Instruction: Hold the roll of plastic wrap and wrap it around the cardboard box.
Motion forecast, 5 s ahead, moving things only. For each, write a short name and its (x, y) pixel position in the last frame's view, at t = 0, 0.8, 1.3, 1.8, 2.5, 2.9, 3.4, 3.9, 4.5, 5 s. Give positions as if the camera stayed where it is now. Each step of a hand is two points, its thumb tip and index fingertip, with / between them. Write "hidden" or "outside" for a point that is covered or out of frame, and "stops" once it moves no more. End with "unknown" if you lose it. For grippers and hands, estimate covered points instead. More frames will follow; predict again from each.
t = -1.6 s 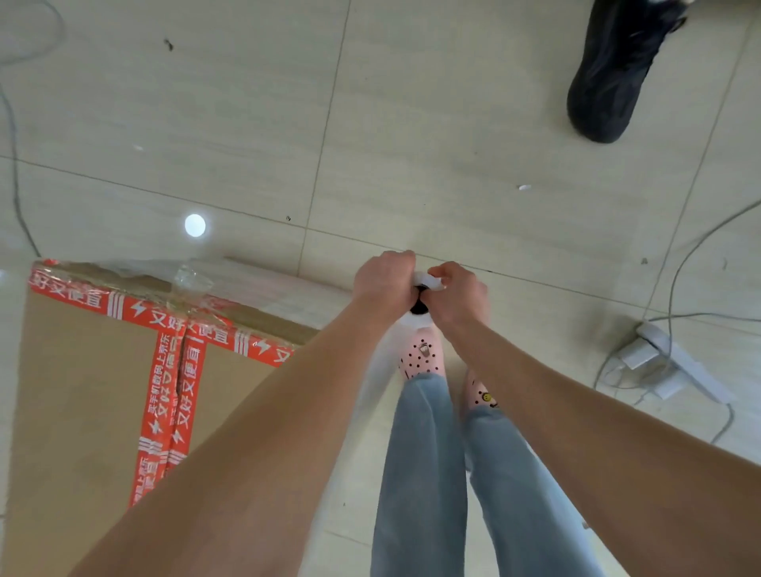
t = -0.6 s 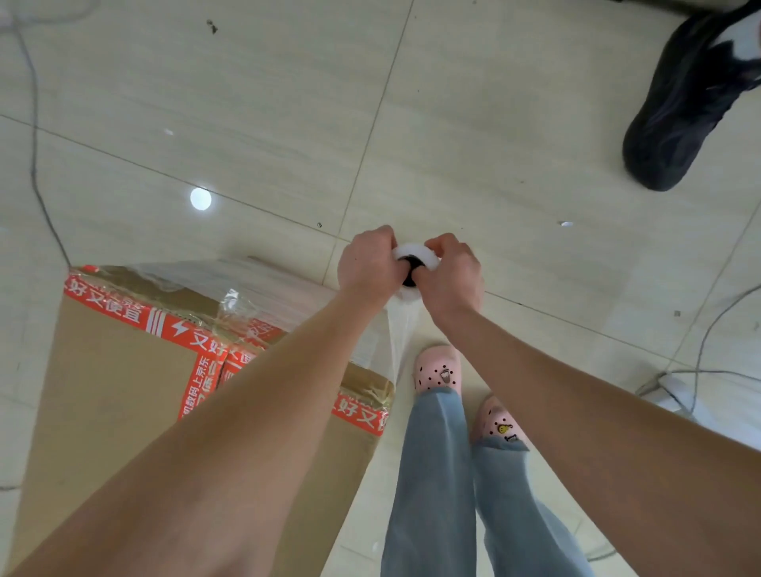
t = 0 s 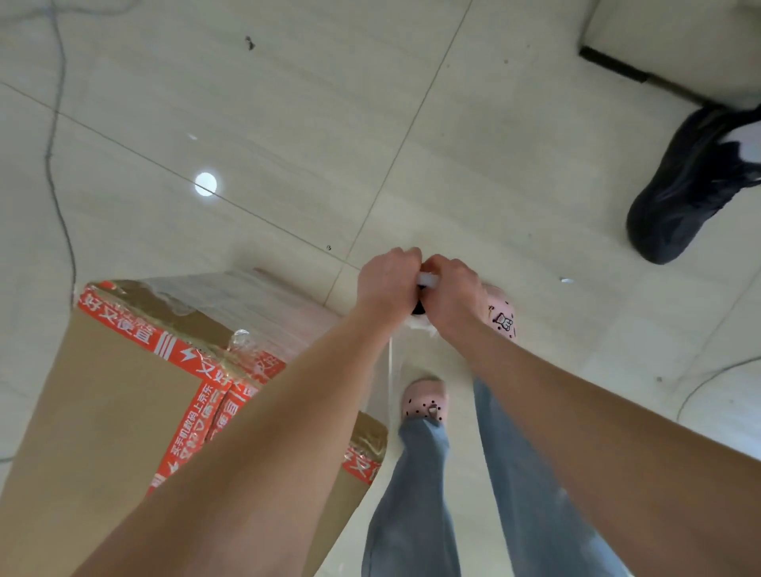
roll of clear plastic wrap: (420, 297) (390, 247) (336, 219) (337, 203) (274, 183) (265, 185) (194, 184) (203, 180) (178, 177) (172, 190)
left hand: (408, 270)/(408, 267) (372, 228)/(372, 223) (323, 221)/(315, 231) (322, 193)/(319, 187) (265, 175)/(259, 165) (249, 176)/(251, 171) (183, 192)/(176, 196) (191, 183)/(178, 181) (158, 180)/(157, 180) (148, 181)/(148, 173)
right hand: (433, 284)/(420, 271) (394, 227)/(386, 225) (342, 202)/(331, 190) (336, 183)/(320, 185) (270, 165)/(262, 158) (257, 165)/(253, 165) (191, 167)/(193, 157) (195, 165)/(193, 161) (164, 162)/(163, 169) (159, 173)/(160, 172)

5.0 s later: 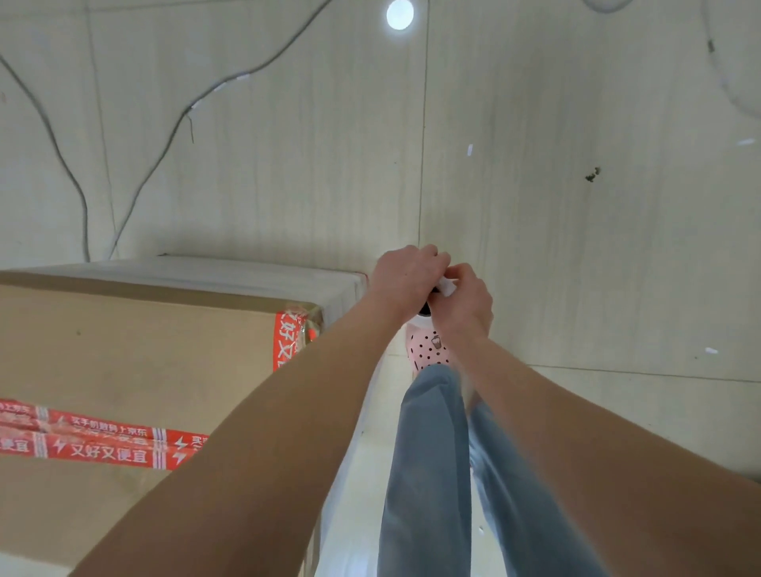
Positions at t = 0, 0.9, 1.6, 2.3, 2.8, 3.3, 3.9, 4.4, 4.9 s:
roll of clear plastic wrap: (428, 303) (357, 237) (318, 213) (283, 187) (204, 177) (199, 172) (142, 160) (122, 143) (93, 160)
left hand: (425, 271)/(433, 260) (348, 237)/(353, 236) (305, 202)/(303, 188) (265, 186)/(269, 171) (201, 186)/(206, 204) (185, 170)/(197, 163) (143, 170)/(162, 194) (106, 154)/(118, 155) (85, 163)/(74, 160)
right hand: (438, 282)/(439, 275) (362, 233)/(375, 213) (310, 196)/(309, 179) (271, 178)/(274, 166) (197, 165)/(206, 143) (180, 161)/(189, 150) (127, 145)/(138, 134) (106, 127)/(106, 131) (77, 140)/(78, 140)

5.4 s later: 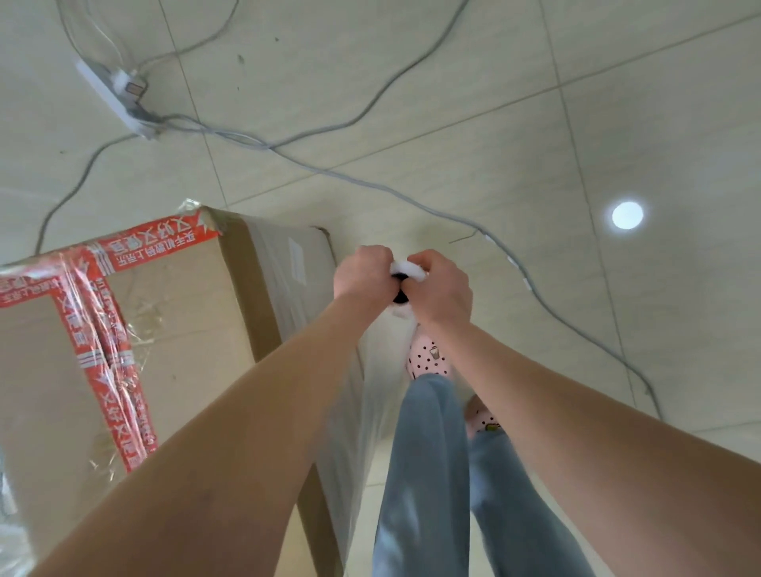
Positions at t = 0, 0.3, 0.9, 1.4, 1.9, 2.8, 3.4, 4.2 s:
roll of clear plastic wrap: (402, 288) (372, 249) (348, 192) (349, 193) (294, 144) (245, 146) (192, 151) (138, 134)
left hand: (384, 275)/(384, 275) (362, 249)/(348, 258) (334, 189)/(326, 198) (334, 177)/(347, 164) (279, 143)/(279, 147) (229, 148)/(233, 153) (175, 152)/(189, 153) (131, 140)/(143, 142)
right hand: (411, 278)/(409, 259) (377, 247)/(390, 230) (351, 192)/(370, 175) (350, 189)/(350, 181) (289, 140)/(309, 126) (239, 128)/(247, 117) (176, 132)/(175, 125) (143, 121)/(122, 117)

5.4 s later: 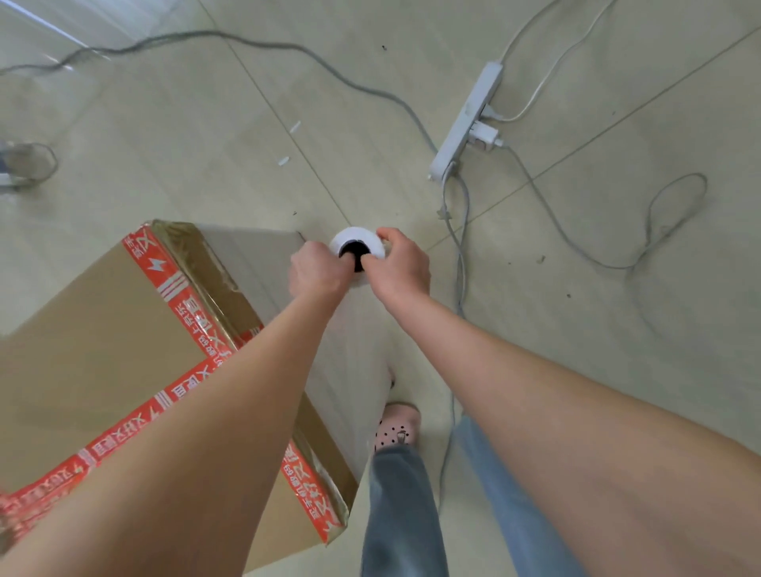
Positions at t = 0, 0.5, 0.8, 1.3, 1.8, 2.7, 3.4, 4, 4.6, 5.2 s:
roll of clear plastic wrap: (356, 255) (357, 256) (351, 244) (330, 208) (283, 173) (237, 141) (217, 134) (146, 147) (134, 138) (91, 177)
left hand: (351, 250)/(341, 268) (344, 250)/(340, 233) (335, 225)/(334, 218) (313, 194)/(310, 179) (268, 177)/(259, 180) (225, 142)/(214, 152) (198, 129)/(202, 127) (145, 153)/(142, 165) (119, 146)/(122, 145) (92, 192)/(94, 198)
right hand: (373, 255)/(377, 231) (370, 254)/(360, 250) (357, 235)/(357, 216) (332, 199)/(333, 184) (294, 164)/(296, 145) (243, 133)/(245, 117) (215, 114)/(208, 110) (140, 129)/(147, 118) (122, 122)/(130, 117) (81, 153)/(86, 164)

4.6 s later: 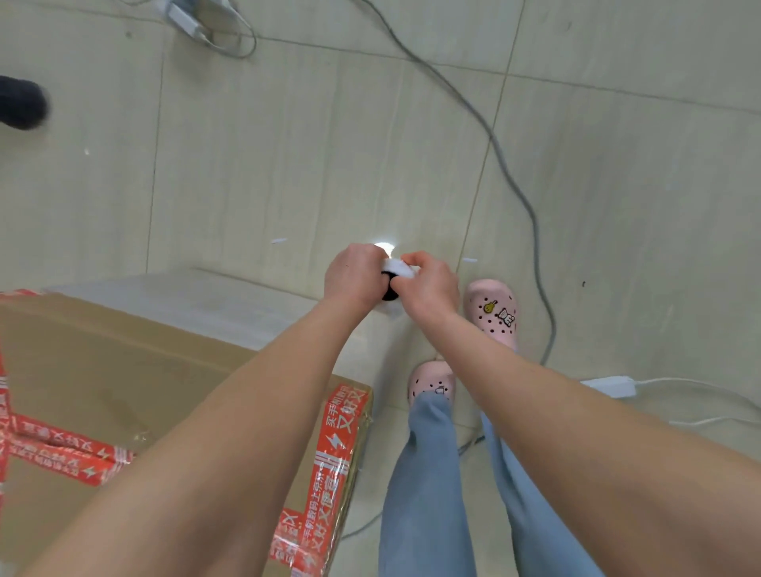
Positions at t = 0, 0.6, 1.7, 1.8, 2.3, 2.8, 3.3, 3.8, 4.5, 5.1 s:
roll of clear plastic wrap: (391, 285) (325, 264) (281, 231) (280, 231) (212, 227) (209, 226) (161, 206) (144, 196) (102, 209) (84, 217)
left hand: (373, 274)/(376, 278) (312, 269)/(309, 276) (265, 225)/(267, 209) (260, 220)/(264, 210) (208, 235)/(199, 245) (188, 219)/(190, 208) (158, 214)/(152, 224) (125, 206)/(128, 209) (86, 220)/(83, 217) (60, 221)/(63, 220)
right hand: (399, 277)/(401, 256) (340, 255)/(328, 244) (276, 222)/(279, 207) (275, 218)/(276, 205) (216, 216)/(216, 201) (203, 217)/(204, 207) (159, 189)/(149, 185) (133, 175)/(127, 186) (90, 191)/(85, 198) (77, 202)/(68, 206)

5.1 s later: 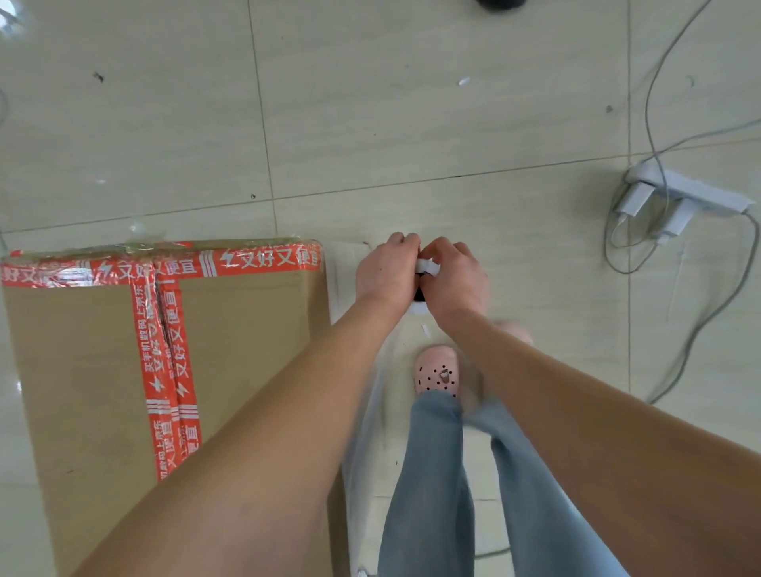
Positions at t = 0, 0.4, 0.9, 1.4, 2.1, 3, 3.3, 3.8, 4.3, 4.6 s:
roll of clear plastic wrap: (420, 285) (399, 235) (400, 236) (372, 199) (333, 157) (275, 168) (279, 158) (244, 140) (220, 131) (184, 149)
left hand: (407, 260)/(409, 255) (384, 234)/(371, 236) (385, 213)/(387, 202) (360, 197)/(342, 188) (312, 150)/(307, 148) (268, 178)/(274, 190) (256, 151)/(255, 148) (230, 147)/(228, 165) (201, 130)/(201, 132) (178, 157)/(183, 175)
right hand: (434, 275)/(425, 254) (414, 231)/(414, 208) (408, 222)/(403, 210) (389, 187)/(379, 169) (341, 145)/(338, 128) (279, 152)/(273, 136) (281, 139)/(269, 132) (245, 126)/(234, 113) (208, 112)/(203, 116) (179, 126)/(174, 125)

